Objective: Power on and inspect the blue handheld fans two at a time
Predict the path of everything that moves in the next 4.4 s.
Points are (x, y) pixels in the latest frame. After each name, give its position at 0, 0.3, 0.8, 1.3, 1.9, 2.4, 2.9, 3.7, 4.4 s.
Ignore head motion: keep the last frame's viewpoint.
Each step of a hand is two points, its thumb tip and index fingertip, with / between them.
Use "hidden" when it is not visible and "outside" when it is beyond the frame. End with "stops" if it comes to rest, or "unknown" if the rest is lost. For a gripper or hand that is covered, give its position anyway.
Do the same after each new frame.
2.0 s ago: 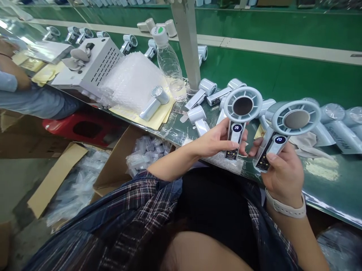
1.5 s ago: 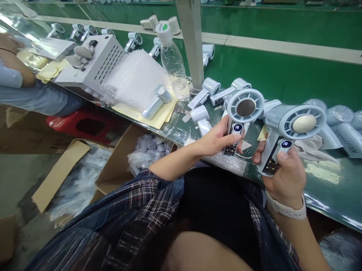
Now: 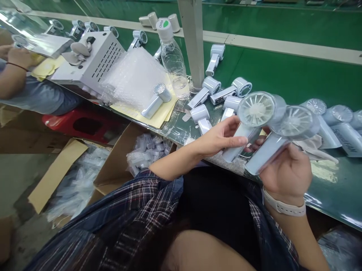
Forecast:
light blue handheld fan: (249, 126) (247, 127) (258, 132) (252, 139) (246, 157) (233, 133) (214, 100) (263, 151) (256, 145)
light blue handheld fan: (281, 137) (283, 145) (297, 140) (301, 153) (288, 173) hidden hidden (239, 173) (235, 167)
left hand: (253, 143)/(246, 126) (246, 127)/(246, 132) (248, 152)/(243, 128) (253, 151)/(252, 130) (243, 149)/(260, 133) unknown
right hand: (291, 138)/(270, 133) (292, 141)/(270, 150) (304, 141)/(292, 135) (264, 156)/(287, 138) (245, 173)/(295, 143) unknown

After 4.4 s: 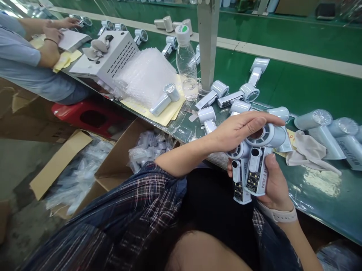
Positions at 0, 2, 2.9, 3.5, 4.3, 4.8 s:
light blue handheld fan: (257, 71) (232, 103) (254, 118) (230, 101) (222, 106) (227, 118)
light blue handheld fan: (281, 118) (278, 124) (297, 120) (255, 92) (247, 101) (255, 104)
white charging cable: (255, 158) (255, 158) (255, 158) (235, 153) (227, 155) (233, 163)
left hand: (275, 121)/(282, 130) (227, 91)/(240, 112) (249, 111)/(255, 127) (200, 88)/(239, 107) (200, 92)/(244, 107) (197, 111)/(244, 123)
right hand: (268, 150)/(238, 156) (277, 135)/(285, 133) (274, 145)/(289, 134) (239, 151)/(239, 149) (238, 154)/(235, 162) (243, 149)/(241, 158)

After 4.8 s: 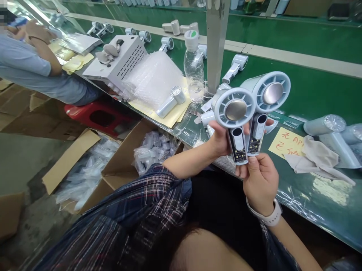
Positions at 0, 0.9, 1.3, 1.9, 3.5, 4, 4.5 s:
light blue handheld fan: (235, 123) (241, 121) (254, 137) (248, 135) (258, 149) (256, 152) (282, 163)
light blue handheld fan: (266, 109) (273, 119) (286, 136) (280, 139) (292, 156) (279, 164) (326, 136)
grey wiping cloth: (317, 160) (317, 160) (317, 160) (317, 160) hidden (303, 157) hidden
white charging cable: (240, 169) (257, 167) hidden hidden hidden hidden hidden
left hand: (205, 115)/(252, 128) (211, 102)/(246, 136) (223, 117)/(247, 148) (225, 120)/(249, 151) (237, 129)/(260, 164) (241, 123)/(257, 165) (257, 171)/(263, 152)

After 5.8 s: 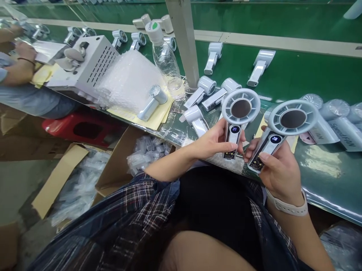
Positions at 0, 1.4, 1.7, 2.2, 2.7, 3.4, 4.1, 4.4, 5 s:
light blue handheld fan: (238, 120) hidden (240, 128) (235, 132) (239, 127) (242, 129) (246, 125) (247, 124) (242, 127)
light blue handheld fan: (283, 132) (268, 137) (276, 135) (274, 145) (277, 142) (272, 139) hidden hidden (280, 141)
right hand: (257, 150)/(264, 136) (285, 134)/(255, 135) (275, 140)/(261, 138) (280, 140)/(258, 142) (278, 148)/(274, 138) (277, 143)/(270, 131) unknown

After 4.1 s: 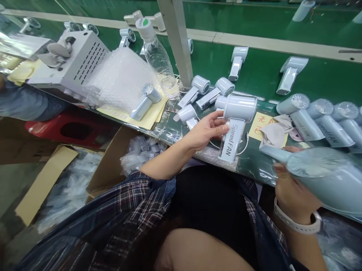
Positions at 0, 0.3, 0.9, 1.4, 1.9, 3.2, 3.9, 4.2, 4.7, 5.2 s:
light blue handheld fan: (237, 124) (238, 123) (233, 126) (235, 127) (233, 130) (237, 131) (231, 161) (238, 130) (176, 91) (281, 146)
light blue handheld fan: hidden hidden (267, 138) (266, 143) (267, 137) (274, 143) (269, 175) (273, 172) (277, 168) (281, 165)
left hand: (232, 127)/(232, 115) (233, 129)/(232, 115) (225, 132)/(228, 114) (225, 135)/(229, 115) (228, 133)/(232, 120) (229, 139)/(235, 119) (223, 153)/(235, 148) (232, 151)/(231, 129) (164, 91)/(159, 63) (286, 174)/(309, 138)

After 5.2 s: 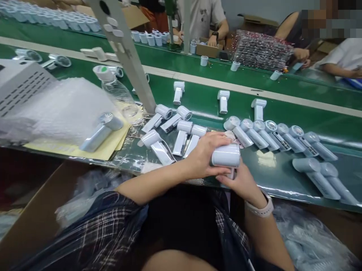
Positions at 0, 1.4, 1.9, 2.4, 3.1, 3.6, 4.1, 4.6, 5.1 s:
light blue handheld fan: (223, 101) (206, 98) (185, 137) (156, 131) (156, 132) (154, 140) (174, 138) (182, 140) (182, 142)
light blue handheld fan: (259, 108) (216, 89) (195, 138) (171, 126) (172, 125) (175, 131) (220, 141) (215, 142) (207, 145)
white charging cable: (187, 165) (187, 165) (199, 167) (171, 171) (173, 175) (180, 174) (191, 170) (191, 170) hidden
left hand: (230, 178)/(232, 149) (194, 137)/(197, 127) (175, 134)/(191, 142) (128, 134)/(171, 139) (126, 126)/(169, 140) (119, 142)/(170, 142) (170, 146)/(179, 141) (186, 160)/(186, 146) (185, 161)/(186, 150)
right hand: (215, 178)/(225, 146) (206, 113)/(212, 110) (207, 149)/(212, 150) (178, 168)/(183, 171) (185, 164)/(187, 171) (185, 168)/(187, 176) (199, 164)/(207, 151) (208, 160)/(206, 154) (202, 160)/(202, 153)

